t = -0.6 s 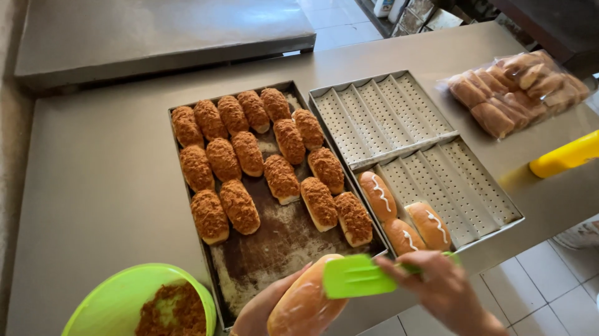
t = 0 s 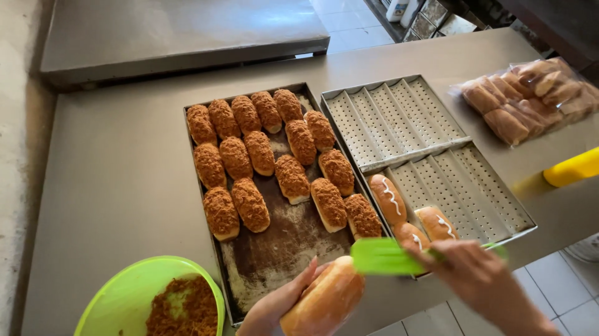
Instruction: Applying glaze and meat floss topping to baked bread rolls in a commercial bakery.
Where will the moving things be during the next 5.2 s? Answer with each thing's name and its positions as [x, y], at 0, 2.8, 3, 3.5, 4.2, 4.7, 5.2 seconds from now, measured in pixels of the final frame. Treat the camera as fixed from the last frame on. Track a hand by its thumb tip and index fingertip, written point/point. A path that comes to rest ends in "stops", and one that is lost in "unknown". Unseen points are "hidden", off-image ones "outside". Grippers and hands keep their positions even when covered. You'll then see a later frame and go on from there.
glazed bread roll: [324, 299] [227, 265] [144, 311] outside [99, 317] [139, 319] [167, 311]
green plastic spatula: [416, 256] [442, 222] stops
left hand: [314, 261]/[345, 268] [217, 289]/[232, 269] [133, 319]/[149, 293] outside/[50, 334] outside/[76, 317] [92, 320]/[138, 291] [130, 307]/[162, 287]
right hand: [439, 263]/[406, 245] [466, 231]/[471, 223] [402, 233]/[399, 217] [179, 307]/[160, 295] outside [136, 318]/[124, 302] [126, 313]/[106, 300]

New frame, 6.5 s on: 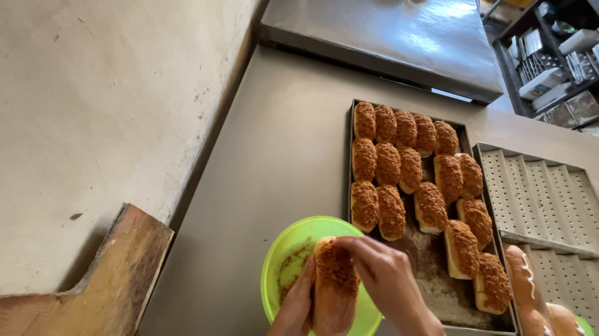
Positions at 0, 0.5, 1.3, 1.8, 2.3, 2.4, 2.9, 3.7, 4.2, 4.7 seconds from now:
glazed bread roll: [335, 286] [331, 284] [335, 298] [325, 285] [328, 282] [328, 282] [334, 293] stops
left hand: [310, 261]/[329, 256] [307, 256]/[332, 256] [319, 265]/[340, 264] [304, 254]/[329, 254] [305, 254]/[332, 255] [305, 256]/[331, 257] [316, 262]/[336, 257] [319, 260]/[339, 255] stops
right hand: [351, 259]/[337, 243] [335, 273]/[328, 267] [330, 249]/[333, 218] [352, 265]/[348, 247] [340, 286]/[332, 267] [337, 278]/[336, 262] [329, 258]/[340, 214] [341, 242]/[334, 226] [343, 255]/[341, 251] [340, 257]/[347, 251]

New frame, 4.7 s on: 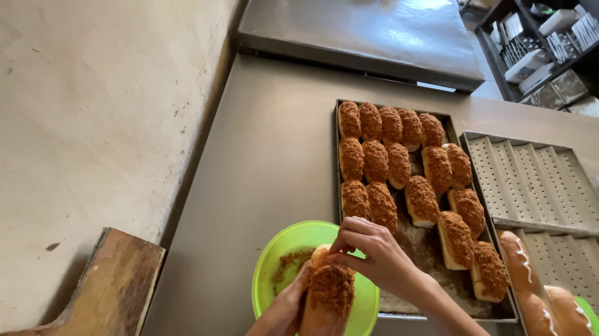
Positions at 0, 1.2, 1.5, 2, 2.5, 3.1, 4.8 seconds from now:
glazed bread roll: [328, 295] [333, 288] [335, 287] [335, 286] [335, 287] [338, 290] [316, 276]
left hand: [310, 264]/[329, 253] [311, 264]/[332, 252] [312, 262]/[330, 253] [315, 267]/[330, 249] [314, 266]/[329, 252] [320, 264]/[342, 251] [292, 256]/[309, 250]
right hand: [329, 260]/[336, 253] [337, 257]/[330, 255] [339, 254]/[330, 246] [336, 258]/[343, 256] [332, 261]/[336, 257] [326, 262]/[322, 220] [333, 328]/[333, 311]

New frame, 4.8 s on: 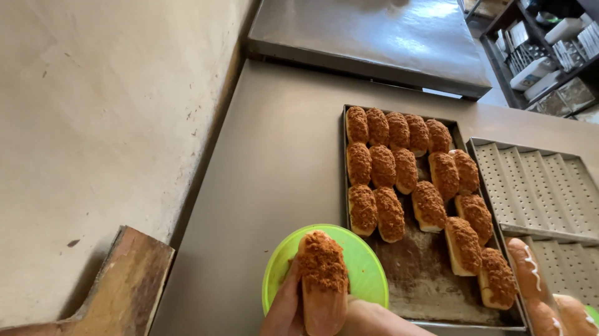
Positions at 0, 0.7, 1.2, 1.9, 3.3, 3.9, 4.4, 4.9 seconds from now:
left hand: [299, 262]/[316, 256] [290, 266]/[323, 259] [295, 267]/[323, 262] [291, 266]/[320, 259] [292, 267]/[320, 261] [295, 269]/[322, 260] [298, 271]/[326, 265] [300, 268]/[325, 267]
right hand: outside/[340, 318] [349, 294]/[339, 265] [328, 301]/[319, 271] [340, 304]/[324, 281] [344, 301]/[340, 292] [337, 318]/[337, 310] [342, 298]/[333, 286] [355, 309]/[350, 305]

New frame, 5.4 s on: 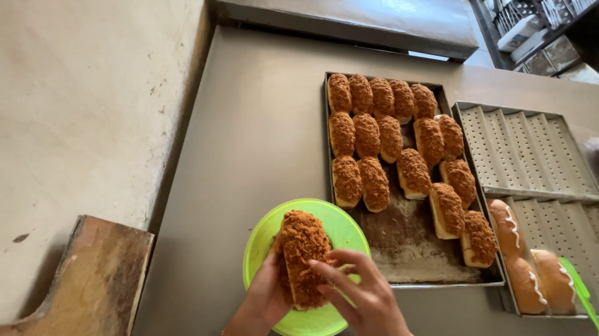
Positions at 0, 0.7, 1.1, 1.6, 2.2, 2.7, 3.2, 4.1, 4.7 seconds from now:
glazed bread roll: [306, 259] [304, 258] [309, 263] [311, 266] [313, 260] [312, 262] [315, 262] [316, 271] [316, 272]
left hand: [278, 237]/[306, 232] [278, 238]/[302, 232] [284, 241]/[308, 234] [288, 242]/[311, 236] [283, 241]/[309, 238] [284, 242]/[313, 240] [288, 245]/[309, 237] [295, 246]/[320, 243] [297, 249]/[318, 249]
right hand: [323, 286]/[315, 266] [331, 288]/[333, 282] [306, 287]/[336, 243] [324, 250]/[343, 221] [305, 277]/[329, 228] [300, 256]/[322, 206] [308, 276]/[331, 226] [312, 262]/[344, 206] [325, 240]/[337, 197]

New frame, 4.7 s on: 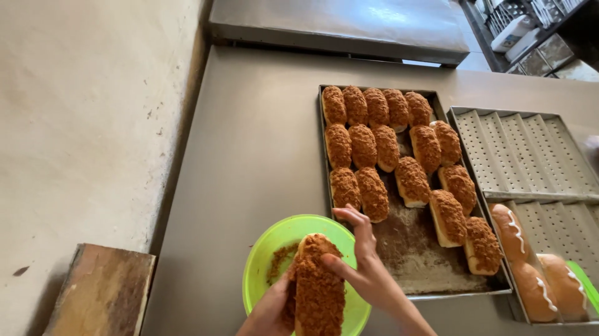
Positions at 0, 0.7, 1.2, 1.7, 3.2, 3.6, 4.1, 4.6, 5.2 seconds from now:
left hand: [298, 265]/[320, 263] [302, 268]/[325, 266] [289, 265]/[309, 260] [285, 257]/[313, 254] [291, 260]/[310, 254] [294, 263]/[311, 258] [307, 263]/[327, 262] [305, 250]/[340, 255] [294, 250]/[335, 257]
right hand: [322, 257]/[333, 211] [317, 245]/[319, 202] [329, 266]/[315, 257] [346, 268]/[338, 256] [322, 257]/[338, 198] [327, 240]/[334, 193] [319, 241]/[311, 206] [316, 257]/[292, 232] [314, 278]/[304, 230]

